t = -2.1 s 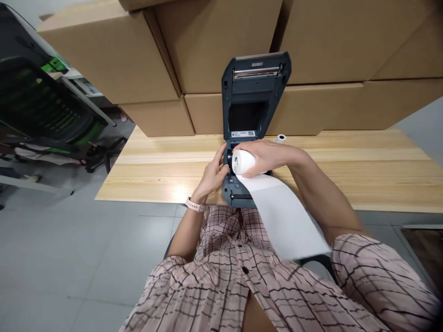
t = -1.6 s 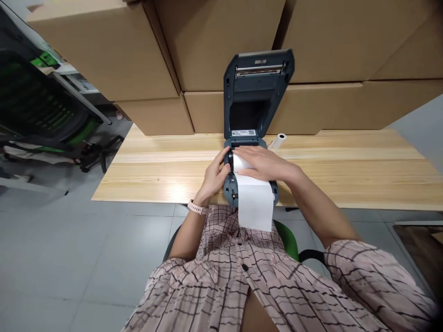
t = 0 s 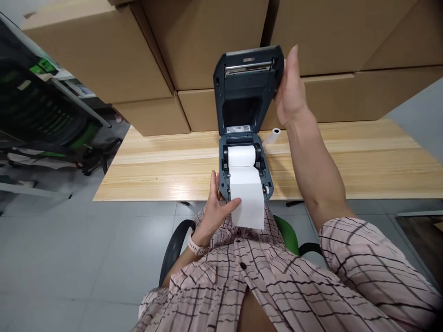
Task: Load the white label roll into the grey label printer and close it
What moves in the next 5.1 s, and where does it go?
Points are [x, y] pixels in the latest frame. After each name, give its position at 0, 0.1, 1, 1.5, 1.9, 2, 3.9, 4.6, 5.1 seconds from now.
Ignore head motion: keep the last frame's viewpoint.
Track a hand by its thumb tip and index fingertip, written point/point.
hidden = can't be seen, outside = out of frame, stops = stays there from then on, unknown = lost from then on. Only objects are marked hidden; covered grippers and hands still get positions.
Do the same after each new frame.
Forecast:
grey label printer: [243, 132] [243, 135] [244, 163] [246, 163] [245, 162] [245, 162] [247, 155] [246, 135] [245, 132]
left hand: [238, 198]/[211, 170] [238, 198]/[211, 170] [231, 176]/[214, 157] [250, 213]/[246, 221] [247, 215]/[236, 227] [245, 215]/[233, 228] [225, 189]/[221, 152] [203, 89]/[212, 63] [229, 161]/[223, 144]
right hand: [290, 49]/[257, 63] [295, 57]/[258, 67] [267, 189]/[258, 180] [267, 187]/[257, 179] [256, 185]/[248, 177] [254, 185]/[247, 176] [293, 173]/[272, 133] [298, 4]/[258, 38] [236, 162]/[232, 147]

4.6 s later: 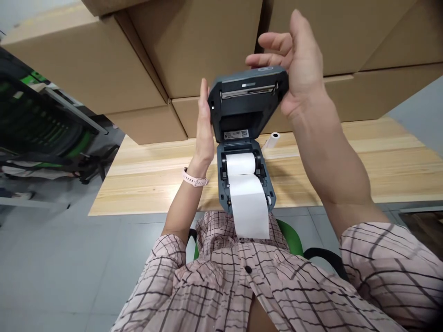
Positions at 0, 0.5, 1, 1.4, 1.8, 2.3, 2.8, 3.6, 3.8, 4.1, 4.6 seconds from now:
grey label printer: [244, 141] [244, 139] [245, 153] [242, 139] stops
large white label roll: [240, 164] [240, 163] [240, 164] [240, 165] [241, 166] [324, 161] [310, 155] stops
small white paper roll: [273, 140] [273, 140] [273, 140] [273, 140] [273, 140] [273, 140] [273, 140] [285, 139] [266, 155] [239, 176] [239, 177]
left hand: [197, 99]/[205, 71] [228, 170]/[221, 151] [223, 147]/[210, 118] [220, 129]/[217, 108] [221, 128]/[218, 109] [224, 153]/[210, 137] [237, 170]/[222, 141] [226, 172]/[219, 145] [227, 171]/[221, 146] [227, 171]/[220, 146] [229, 168]/[221, 150]
right hand: [295, 6]/[253, 42] [235, 170]/[231, 154] [241, 174]/[228, 157] [235, 177]/[233, 159] [237, 178]/[229, 160] [316, 175]/[319, 142] [327, 152]/[332, 125] [279, 145]/[275, 142] unknown

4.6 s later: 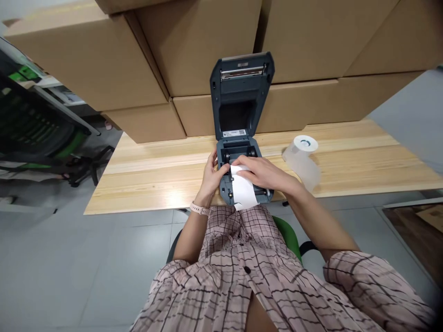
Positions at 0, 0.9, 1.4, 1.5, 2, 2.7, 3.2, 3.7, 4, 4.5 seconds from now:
grey label printer: [240, 137] [240, 137] [240, 137] [240, 137] [240, 137] [240, 137] [239, 138] [249, 161] [246, 164] [245, 166]
left hand: [229, 164]/[220, 148] [231, 164]/[219, 145] [231, 164]/[218, 146] [231, 164]/[217, 146] [231, 163]/[217, 146] [251, 217]/[256, 198] [245, 198]/[257, 198] [241, 209]/[253, 208] [249, 224]/[244, 212] [232, 210]/[244, 192]
right hand: [239, 172]/[234, 168] [243, 175]/[231, 168] [243, 189]/[230, 166] [243, 190]/[230, 166] [244, 192]/[231, 156] [291, 49]/[279, 66] [290, 43]/[258, 77] [281, 154]/[257, 148] [269, 172]/[257, 165] [259, 182]/[269, 153]

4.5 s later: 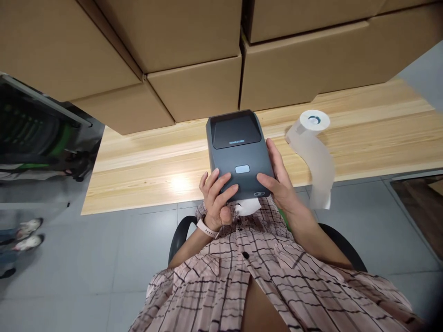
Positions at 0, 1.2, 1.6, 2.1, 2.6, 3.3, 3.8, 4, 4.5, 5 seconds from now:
grey label printer: [239, 156] [238, 159] [238, 159] [239, 145] [233, 119] stops
large white label roll: [310, 126] [310, 126] [310, 126] [310, 126] [310, 126] [310, 126] [310, 126] [310, 126] [313, 129] [277, 137]
small white paper roll: [235, 160] [235, 160] [235, 160] [235, 160] [235, 160] [301, 153] [273, 131] [264, 125] stops
left hand: [224, 209]/[238, 188] [255, 204]/[260, 222] [195, 189]/[204, 182] [201, 143]/[201, 130] [220, 155]/[214, 135] [214, 158]/[215, 131] [214, 159]/[217, 132] [213, 158]/[217, 133] [213, 159]/[218, 132] [216, 157]/[210, 131]
right hand: [255, 176]/[267, 139] [251, 180]/[239, 173] [248, 182]/[239, 172] [307, 103]/[289, 31] [300, 32]/[282, 19] [307, 160]/[292, 151] [273, 135]/[274, 129] [266, 128]/[260, 123] [315, 135]/[308, 115] unknown

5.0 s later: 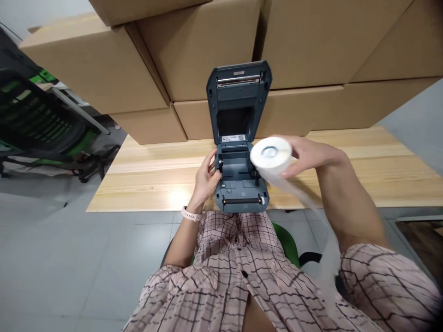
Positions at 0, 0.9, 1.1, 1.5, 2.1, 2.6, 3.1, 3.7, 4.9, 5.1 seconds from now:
grey label printer: [239, 142] [239, 142] [239, 142] [239, 142] [239, 142] [239, 142] [240, 156] [241, 172] stops
large white label roll: [273, 161] [235, 166] stops
left hand: [221, 172]/[218, 150] [219, 173]/[221, 153] [218, 172]/[221, 155] [219, 172]/[221, 156] [221, 170]/[221, 157] [237, 201]/[214, 173] [233, 208]/[212, 176] [214, 192]/[203, 169] [249, 233]/[248, 238] [234, 225]/[227, 240]

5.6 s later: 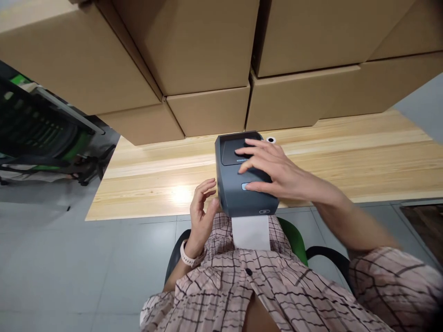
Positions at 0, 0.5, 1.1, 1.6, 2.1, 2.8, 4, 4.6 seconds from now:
grey label printer: [245, 173] [245, 173] [245, 173] [246, 153] [241, 141] stops
large white label roll: [240, 165] [240, 165] [240, 165] [240, 165] [240, 165] [242, 166] [334, 158] [334, 158]
small white paper roll: [271, 141] [271, 141] [271, 141] [271, 141] [271, 141] [271, 141] [271, 141] [314, 148]
left hand: [216, 197]/[216, 185] [233, 213]/[214, 179] [212, 205]/[216, 181] [216, 160]/[212, 143] [224, 175]/[219, 146] [227, 172]/[215, 143] [228, 171]/[222, 147] [226, 174]/[222, 148]
right hand: [243, 186]/[239, 177] [244, 187]/[237, 151] [282, 200]/[276, 173] [292, 121]/[279, 75] [264, 72]/[280, 23] [247, 180]/[222, 152] [279, 153]/[277, 139] [306, 152]/[288, 139]

